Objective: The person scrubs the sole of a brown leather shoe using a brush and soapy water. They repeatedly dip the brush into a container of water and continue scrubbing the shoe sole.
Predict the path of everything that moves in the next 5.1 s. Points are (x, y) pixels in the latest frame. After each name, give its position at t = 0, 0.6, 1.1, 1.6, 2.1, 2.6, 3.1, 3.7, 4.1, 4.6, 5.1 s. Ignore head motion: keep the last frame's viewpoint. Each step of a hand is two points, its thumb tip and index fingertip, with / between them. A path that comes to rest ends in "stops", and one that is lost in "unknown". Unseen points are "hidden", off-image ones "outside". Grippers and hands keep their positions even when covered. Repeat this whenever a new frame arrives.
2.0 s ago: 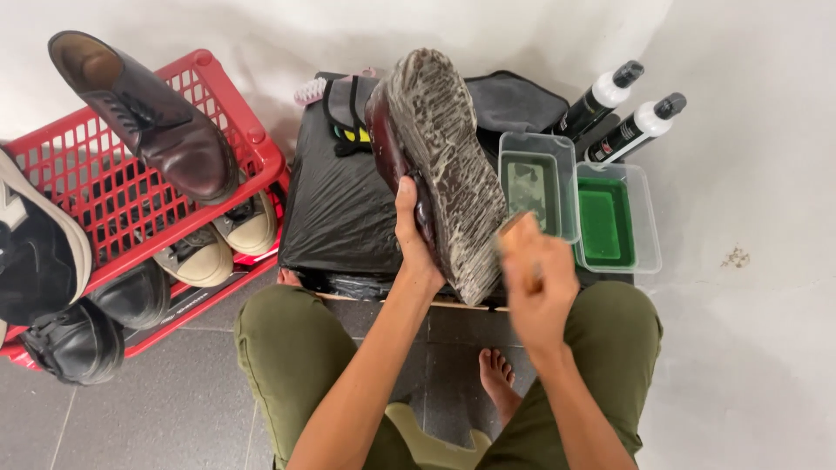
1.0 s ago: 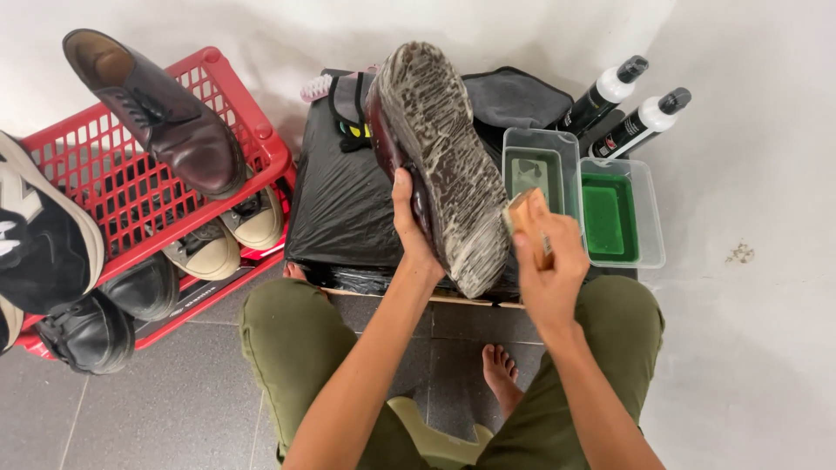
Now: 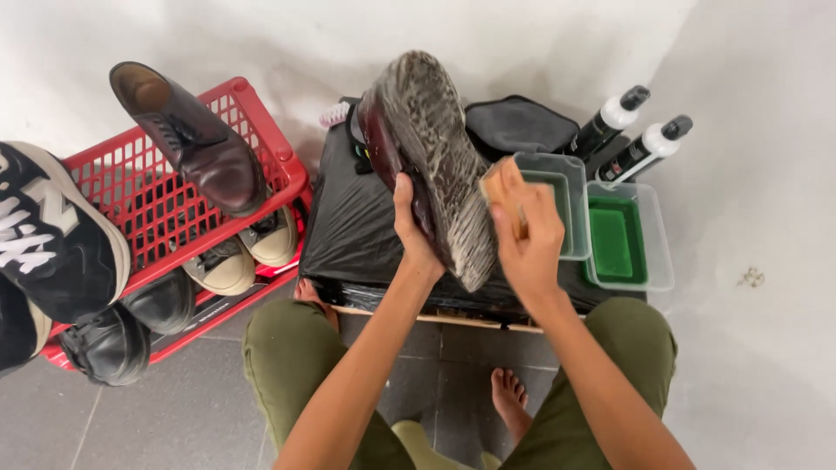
brown leather shoe with soapy sole: (428, 167) (453, 174) (475, 173) (468, 180) (496, 196) (493, 194) (507, 207) (492, 200) (476, 195) (485, 198) (494, 201)
wooden scrub brush: (506, 192) (515, 210) (521, 211) (487, 249) (553, 204) (523, 225) (569, 206) (565, 161) (540, 157) (549, 154) (580, 166)
left hand: (403, 144)/(446, 156) (443, 173)/(482, 170) (472, 161)/(504, 174) (460, 164)/(490, 182) (500, 197)/(479, 164) (493, 200)/(477, 174) (499, 222)/(475, 177) (486, 207)/(472, 178) (471, 210)/(454, 165) (476, 221)/(461, 174) (490, 225)/(462, 165)
right hand: (496, 203)/(498, 191) (511, 226)/(509, 221) (512, 229)/(515, 218) (471, 263)/(476, 264) (545, 213)/(552, 199) (505, 251)/(514, 245) (562, 228)/(579, 198) (562, 179)/(574, 150) (535, 182)/(544, 145) (558, 168)/(542, 177) (580, 190)/(589, 154)

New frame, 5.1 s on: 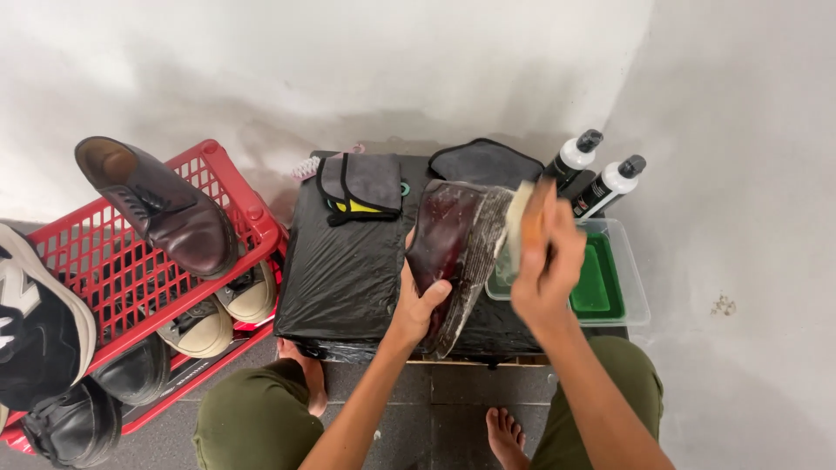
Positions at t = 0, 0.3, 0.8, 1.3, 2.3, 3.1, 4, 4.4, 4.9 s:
brown leather shoe with soapy sole: (457, 251) (454, 231) (437, 224) (442, 230) (427, 224) (425, 235) (395, 227) (367, 230) (354, 232)
wooden scrub brush: (530, 219) (525, 214) (484, 252) (502, 224) (465, 278) (500, 239) (441, 292) (417, 320) (451, 281)
left hand: (453, 276)/(425, 216) (456, 267)/(406, 193) (439, 256)/(388, 185) (447, 248)/(407, 191) (428, 236)/(394, 191) (413, 221)/(419, 211) (374, 221)/(397, 221) (340, 203)/(398, 208) (307, 230)/(356, 215)
right hand: (532, 242)/(538, 207) (505, 241)/(515, 215) (470, 257)/(462, 259) (484, 241)/(491, 229) (457, 301)/(456, 288) (510, 237)/(510, 196) (427, 314)/(426, 286) (412, 351)/(407, 324) (462, 291)/(454, 272)

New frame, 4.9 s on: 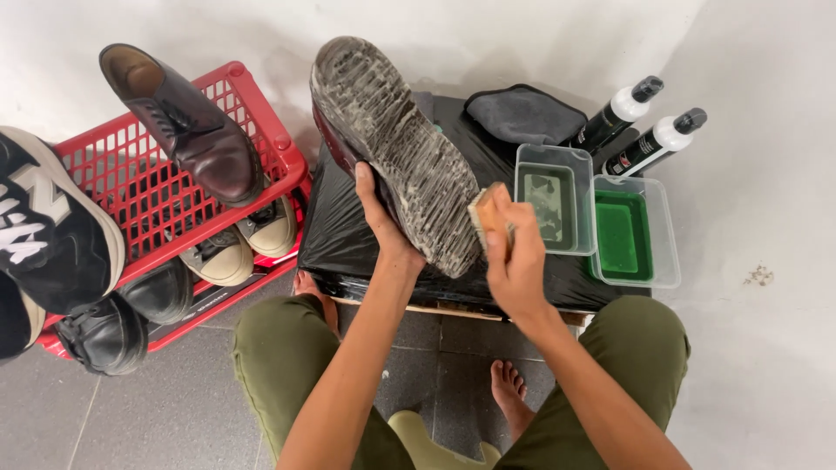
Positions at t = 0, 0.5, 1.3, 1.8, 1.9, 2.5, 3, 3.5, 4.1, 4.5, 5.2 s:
brown leather shoe with soapy sole: (395, 157) (392, 166) (381, 170) (401, 179) (412, 175) (431, 174) (392, 162) (388, 160) (421, 175) (496, 182) (523, 206)
wooden scrub brush: (489, 219) (510, 243) (485, 273) (515, 239) (518, 240) (519, 241) (488, 259) (490, 244) (517, 224) (554, 220) (579, 223)
left hand: (349, 148)/(396, 141) (348, 177)/(387, 151) (374, 160)/(392, 152) (414, 150)/(408, 150) (419, 149)/(408, 149) (444, 162)/(387, 177) (408, 161)/(355, 186) (407, 164)/(353, 193) (383, 157)/(426, 162) (502, 163)/(471, 153) (522, 212)/(492, 166)
right hand: (499, 230)/(491, 211) (517, 256)/(514, 236) (476, 294)/(489, 266) (509, 251)/(521, 226) (510, 249)/(522, 220) (512, 252)/(519, 219) (476, 266)/(477, 256) (479, 251)/(472, 237) (526, 220)/(524, 189) (580, 212)/(558, 180) (599, 209)/(572, 197)

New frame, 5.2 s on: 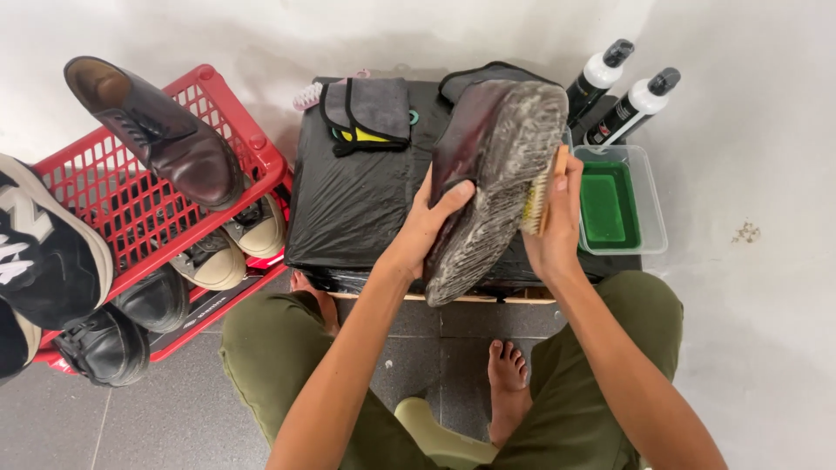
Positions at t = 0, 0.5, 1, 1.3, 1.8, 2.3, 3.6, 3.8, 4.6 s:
brown leather shoe with soapy sole: (490, 180) (462, 162) (402, 146) (390, 149) (391, 143) (471, 159) (478, 140) (487, 143) (462, 161)
wooden scrub brush: (545, 191) (521, 192) (493, 234) (499, 232) (509, 199) (585, 183) (537, 160) (543, 162) (498, 199)
left hand: (484, 184)/(459, 143) (452, 149)/(436, 137) (386, 129)/(426, 117) (375, 151)/(387, 130) (365, 132)/(367, 125) (473, 189)/(408, 124) (479, 155)/(469, 132) (479, 124)/(489, 118) (432, 127)/(418, 149)
right hand: (562, 174)/(537, 166) (537, 183)/(514, 168) (505, 224)/(489, 209) (516, 220)/(497, 210) (522, 192)/(516, 172) (584, 197)/(613, 158) (553, 163)/(576, 113) (556, 166)/(582, 117) (470, 231)/(490, 194)

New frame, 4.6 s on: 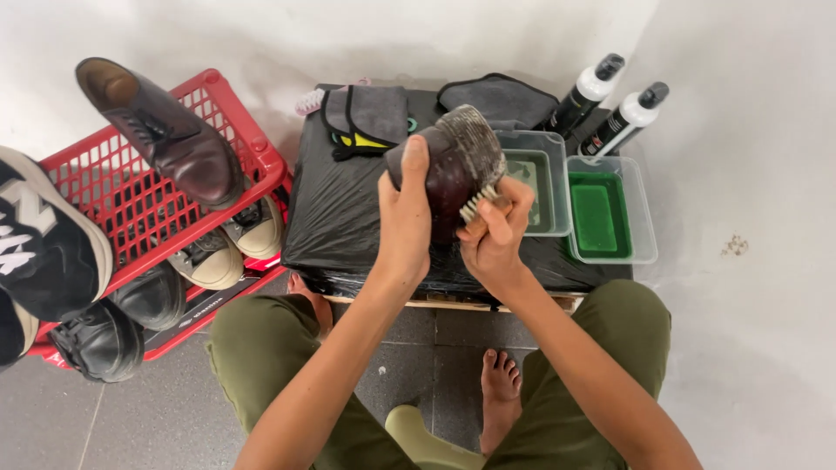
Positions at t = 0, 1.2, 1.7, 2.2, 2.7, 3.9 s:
brown leather shoe with soapy sole: (451, 167) (396, 154) (384, 157) (421, 134) (421, 141) (385, 144)
wooden scrub brush: (485, 205) (515, 187) (511, 189) (500, 194) (504, 197) (481, 189)
left hand: (420, 133)/(410, 155) (474, 212)/(447, 233) (463, 237)/(434, 241) (427, 252)/(424, 248) (442, 184)/(425, 154) (401, 171)/(402, 147)
right hand: (458, 236)/(477, 200) (500, 215)/(545, 146) (497, 186)/(503, 114) (464, 224)/(470, 139) (466, 232)/(489, 138) (482, 201)/(483, 162)

